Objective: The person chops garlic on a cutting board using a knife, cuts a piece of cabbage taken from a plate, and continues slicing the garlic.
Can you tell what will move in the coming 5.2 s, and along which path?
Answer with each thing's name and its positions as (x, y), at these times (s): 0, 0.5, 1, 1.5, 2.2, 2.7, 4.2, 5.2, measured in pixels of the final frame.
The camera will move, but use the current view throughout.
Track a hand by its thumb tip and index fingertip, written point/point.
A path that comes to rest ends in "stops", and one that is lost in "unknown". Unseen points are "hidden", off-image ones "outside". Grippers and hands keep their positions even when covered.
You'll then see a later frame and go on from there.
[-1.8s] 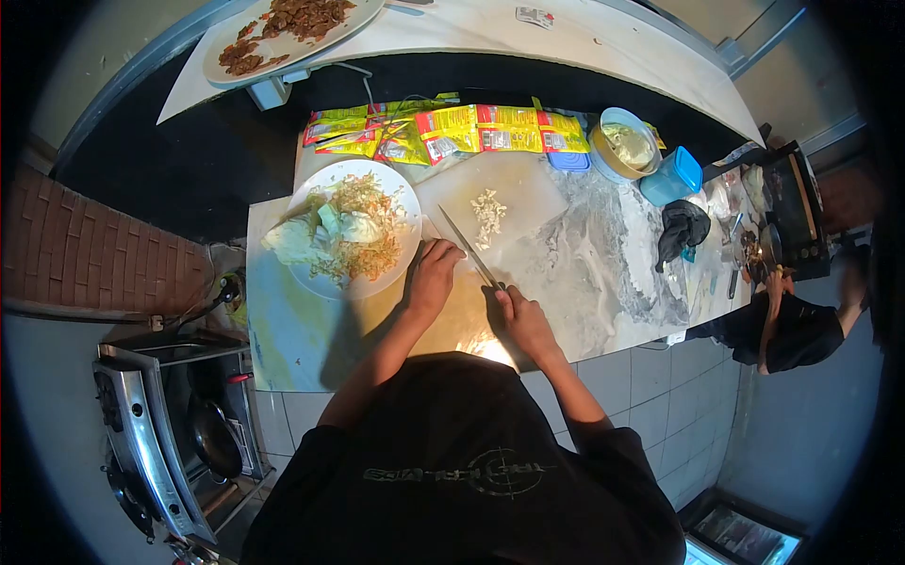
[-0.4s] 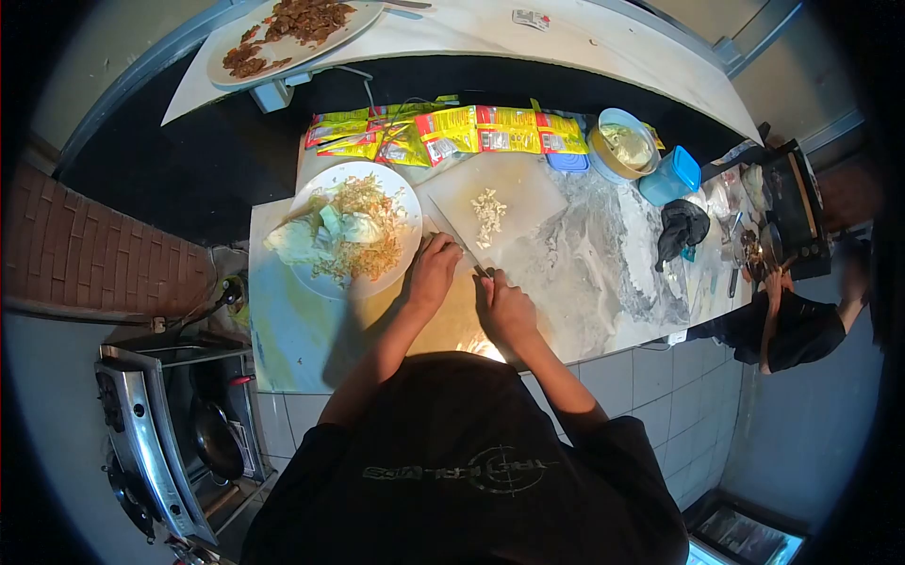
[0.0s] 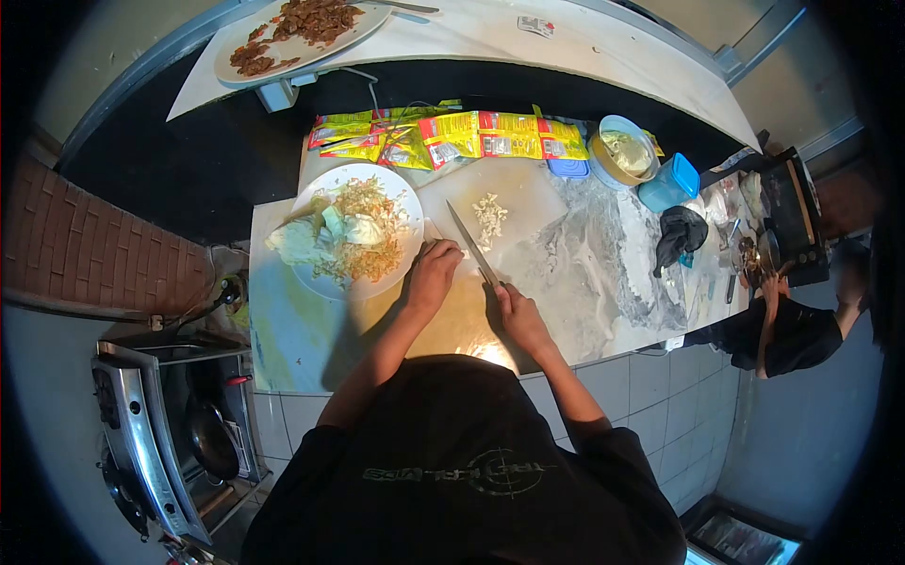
kitchen knife with black handle: (477, 251) (469, 252) (475, 246) (466, 249) (466, 252) (468, 252) (491, 261) (491, 262)
left hand: (457, 257)/(459, 254) (458, 257)/(460, 254) (462, 255)/(460, 254) (460, 255)/(459, 253) (460, 255)/(462, 252) (466, 255)/(463, 251) (462, 254)/(450, 235) (463, 251)/(451, 233)
right hand: (499, 285)/(502, 291) (490, 284)/(497, 288) (496, 282)/(497, 289) (489, 281)/(500, 284) (488, 286)/(495, 289) (493, 282)/(504, 280) (527, 289)/(531, 289) (530, 282)/(534, 281)

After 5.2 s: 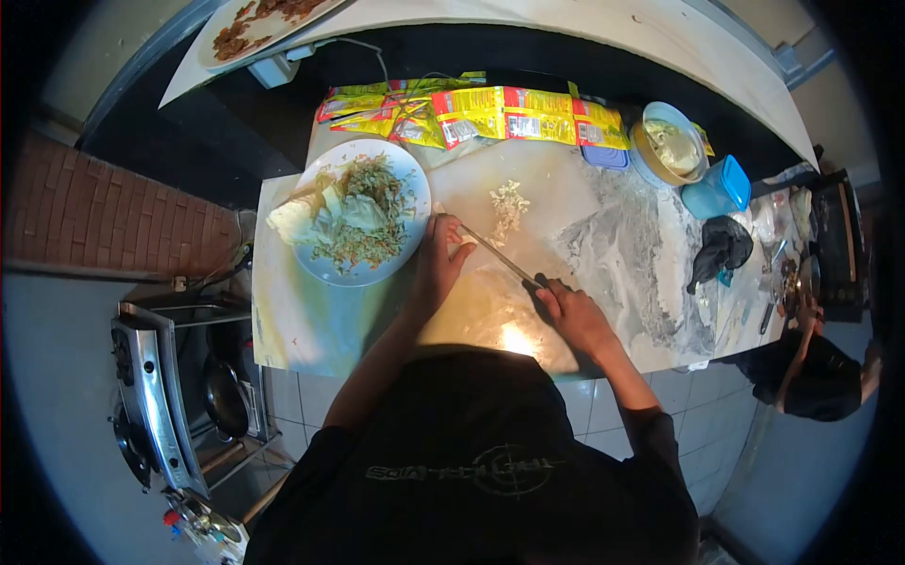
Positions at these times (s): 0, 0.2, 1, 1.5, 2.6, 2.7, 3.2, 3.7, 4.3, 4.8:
kitchen knife with black handle: (502, 258) (493, 256) (517, 233) (496, 238) (484, 238) (482, 236) (491, 230) (483, 235) stops
left hand: (473, 242)/(459, 222) (473, 242)/(460, 221) (478, 226)/(478, 212) (478, 236)/(475, 233) (474, 237)/(471, 232) (474, 237)/(472, 233) (474, 235)/(473, 230) (473, 234)/(471, 229) (472, 232)/(467, 224) (473, 232)/(468, 221)
right hand: (542, 287)/(549, 284) (525, 287)/(535, 279) (541, 280)/(546, 284) (514, 290)/(515, 288) (502, 282)/(507, 280) (500, 281)/(507, 279) (511, 275)/(517, 273) stops

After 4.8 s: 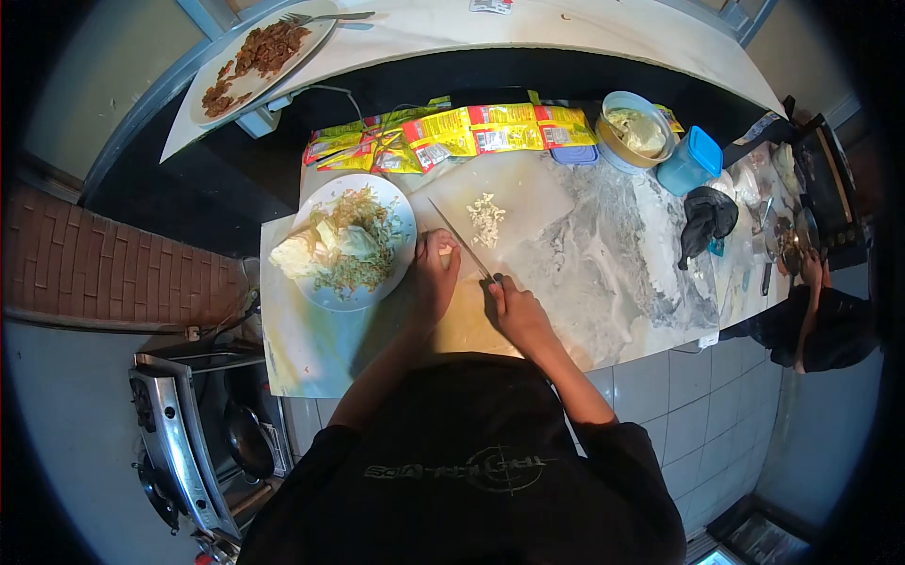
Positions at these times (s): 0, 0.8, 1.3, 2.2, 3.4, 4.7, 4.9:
peeled garlic clove: (445, 250) (445, 251) (444, 252) (458, 250) (457, 251) (464, 256) (466, 255)
left hand: (457, 245)/(450, 235) (456, 243)/(450, 234) (456, 245)/(451, 239) (456, 254)/(453, 253) (456, 255)/(455, 253) (461, 259)/(461, 253) (458, 259)/(463, 253)
right hand: (494, 282)/(502, 283) (510, 280)/(518, 274) (505, 285)/(510, 285) (500, 291)/(508, 293) (489, 281)/(498, 283) (489, 278)/(503, 274) (500, 273)/(513, 270)

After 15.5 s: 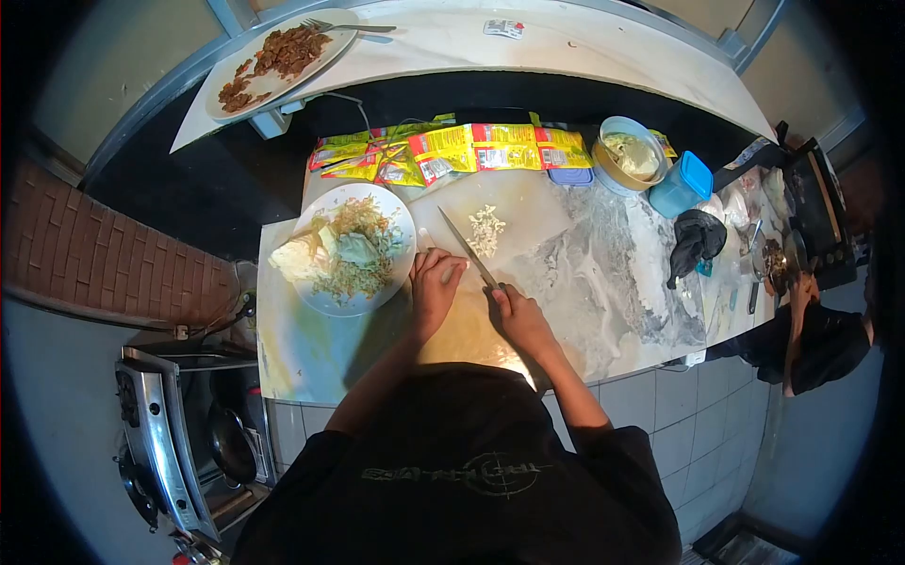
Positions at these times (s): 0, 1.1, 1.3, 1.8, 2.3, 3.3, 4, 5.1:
left hand: (463, 264)/(461, 261) (462, 263)/(461, 258) (464, 263)/(461, 257) (463, 264)/(459, 261) (464, 264)/(460, 261) (461, 264)/(459, 261) (467, 286)/(467, 266) (467, 297)/(464, 275)

